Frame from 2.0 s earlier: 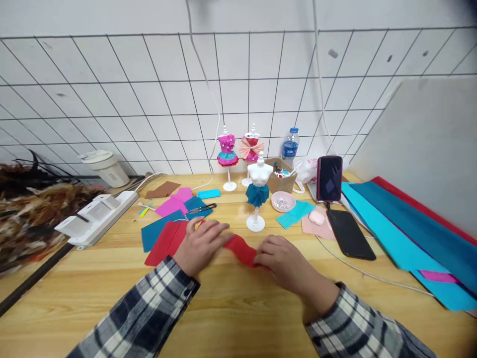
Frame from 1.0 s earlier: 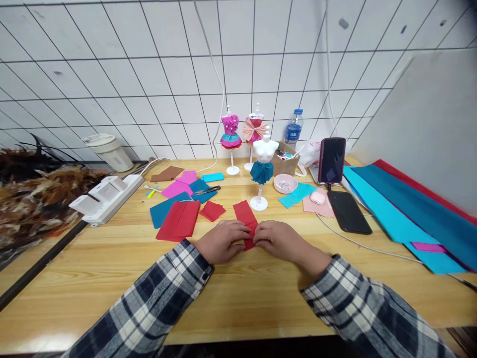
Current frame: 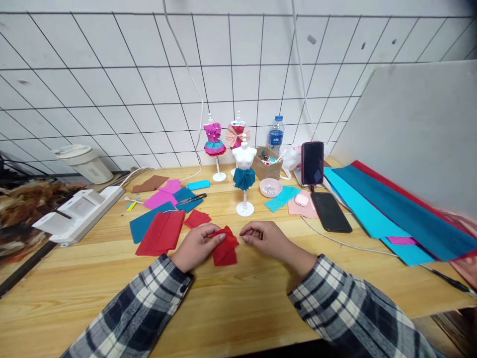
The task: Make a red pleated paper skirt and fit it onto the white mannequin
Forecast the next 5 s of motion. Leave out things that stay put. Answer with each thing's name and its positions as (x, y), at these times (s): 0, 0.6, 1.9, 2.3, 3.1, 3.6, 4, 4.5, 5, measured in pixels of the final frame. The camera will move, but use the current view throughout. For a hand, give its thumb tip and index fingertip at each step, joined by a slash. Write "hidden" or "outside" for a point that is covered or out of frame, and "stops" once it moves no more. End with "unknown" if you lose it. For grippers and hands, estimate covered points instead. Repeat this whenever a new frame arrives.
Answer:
red paper strip: (225, 248) (193, 265) (201, 257) (207, 260) (209, 260) stops
black thread snips: (192, 200) (192, 200) (227, 246) (229, 248) (231, 248) (230, 249) stops
left hand: (228, 234)/(224, 239) (204, 256)/(199, 261) (214, 250)/(213, 253) (220, 252)/(217, 256) (221, 252)/(221, 254) (223, 252)/(220, 256) stops
right hand: (244, 239)/(240, 237) (224, 222)/(212, 219) (231, 244)/(234, 247) (230, 240)/(233, 256) (231, 240)/(235, 255) (229, 242)/(233, 256) (228, 244)/(233, 256) stops

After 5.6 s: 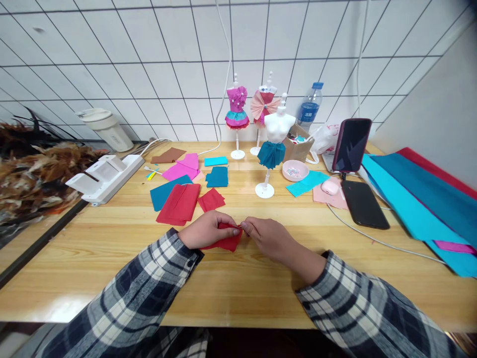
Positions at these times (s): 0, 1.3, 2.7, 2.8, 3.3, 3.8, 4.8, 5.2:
red paper strip: (228, 239) (229, 241) (251, 223) (248, 224) (249, 226) (254, 238) (247, 227) (249, 230)
black thread snips: (245, 230) (256, 217) (286, 200) (298, 200) stops
left hand: (241, 232)/(239, 234) (241, 232)/(242, 235) (249, 207)/(248, 186) (247, 208)/(250, 197) (248, 222)/(252, 219) (251, 225)/(254, 218) (251, 216)/(248, 219) (246, 220)/(247, 222)
right hand: (243, 224)/(247, 237) (247, 221)/(248, 223) (278, 203)/(276, 200) (262, 222)/(261, 223) (254, 255)/(246, 251) (260, 220)/(257, 224) (266, 206)/(264, 199) (260, 219)/(255, 219)

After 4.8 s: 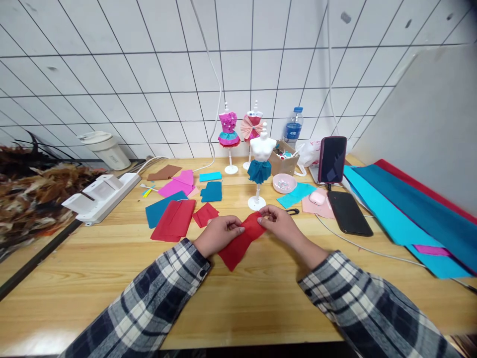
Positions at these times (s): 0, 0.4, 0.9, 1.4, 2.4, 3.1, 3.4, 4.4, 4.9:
left hand: (245, 229)/(242, 232) (241, 234)/(242, 235) (237, 226)/(240, 230) (234, 229)/(238, 234) (238, 231)/(243, 234) (235, 231)/(241, 230) (230, 233)/(230, 233) (226, 231)/(230, 233) (225, 235)/(230, 235)
right hand: (259, 218)/(257, 212) (254, 231)/(249, 233) (258, 229)/(253, 230) (262, 232)/(257, 233) (268, 232)/(260, 232) (247, 227)/(243, 230) (251, 228)/(247, 230) (253, 229)/(241, 231) (254, 225)/(246, 227)

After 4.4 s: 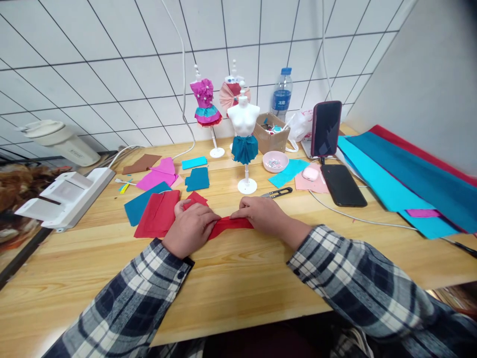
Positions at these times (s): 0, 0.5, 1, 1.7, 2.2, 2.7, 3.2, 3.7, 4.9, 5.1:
red paper strip: (230, 225) (233, 224) (223, 228) (231, 224) (233, 223) (239, 234) (231, 230) (222, 225) (231, 229) (229, 236)
left hand: (215, 220)/(220, 221) (214, 225)/(220, 224) (204, 232)/(218, 226) (216, 220)/(212, 221) (211, 219)/(213, 219) (223, 225)/(224, 214) (217, 220)/(212, 222) (205, 217)/(201, 219) (216, 226)/(214, 228) (218, 231)/(217, 234)
right hand: (245, 215)/(232, 218) (245, 210)/(236, 213) (233, 236)/(222, 220) (239, 211)/(230, 204) (232, 222)/(231, 221) (234, 227)/(232, 229) (234, 227)/(234, 230) (239, 221)/(240, 228) (253, 214)/(253, 219) (256, 221)/(254, 219)

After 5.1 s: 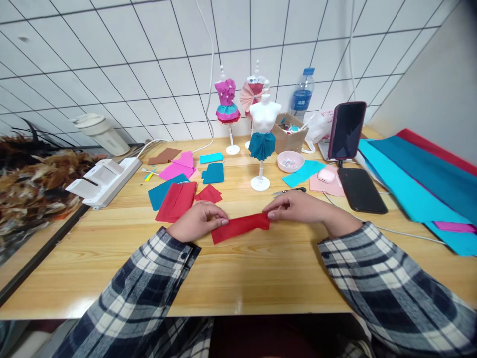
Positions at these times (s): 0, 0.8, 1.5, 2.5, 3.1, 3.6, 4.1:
red paper strip: (240, 227) (247, 215) stops
left hand: (230, 221)/(228, 224) (244, 225)/(245, 214) (239, 226)/(239, 224) (234, 219)/(230, 220) (239, 225)/(232, 225) (238, 235)/(237, 225) (242, 235)/(244, 224)
right hand: (267, 215)/(265, 214) (259, 216)/(264, 223) (259, 220)/(257, 214) (262, 213)/(265, 215) (261, 214)/(261, 217) (266, 215)/(265, 220) (263, 217)/(254, 209)

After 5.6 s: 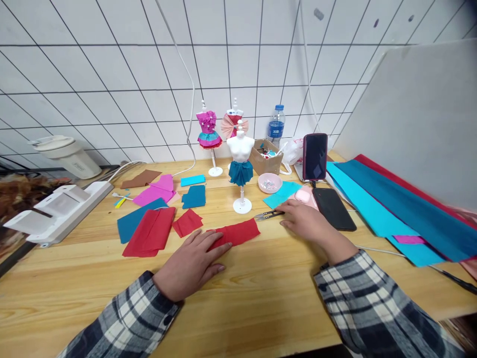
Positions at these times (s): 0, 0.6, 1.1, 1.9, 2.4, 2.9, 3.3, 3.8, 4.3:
red paper strip: (236, 235) (234, 240) (233, 242) (227, 242) stops
black thread snips: (270, 215) (238, 227) (233, 235) (226, 237) stops
stack of large red paper sheets: (150, 232) (150, 232) (150, 232) (155, 233) (139, 224) (118, 221) stops
thin white tape roll: hidden hidden hidden hidden (111, 203) (73, 206) (208, 238) (224, 235) (220, 232)
left hand: (222, 265)/(231, 246) (227, 269)/(233, 251) (225, 266)/(233, 252) (159, 208)/(155, 211) (112, 200)/(117, 201) (94, 203)/(103, 200) (200, 253)/(201, 264) (208, 259)/(225, 244) (205, 250)/(217, 249)
right hand: (281, 220)/(274, 210) (258, 227)/(256, 227) (251, 229)/(247, 230) (265, 215)/(260, 216) (266, 214)/(262, 215) (265, 216)/(260, 217) (227, 229)/(215, 219) (235, 227)/(230, 213) (237, 222)/(227, 220)

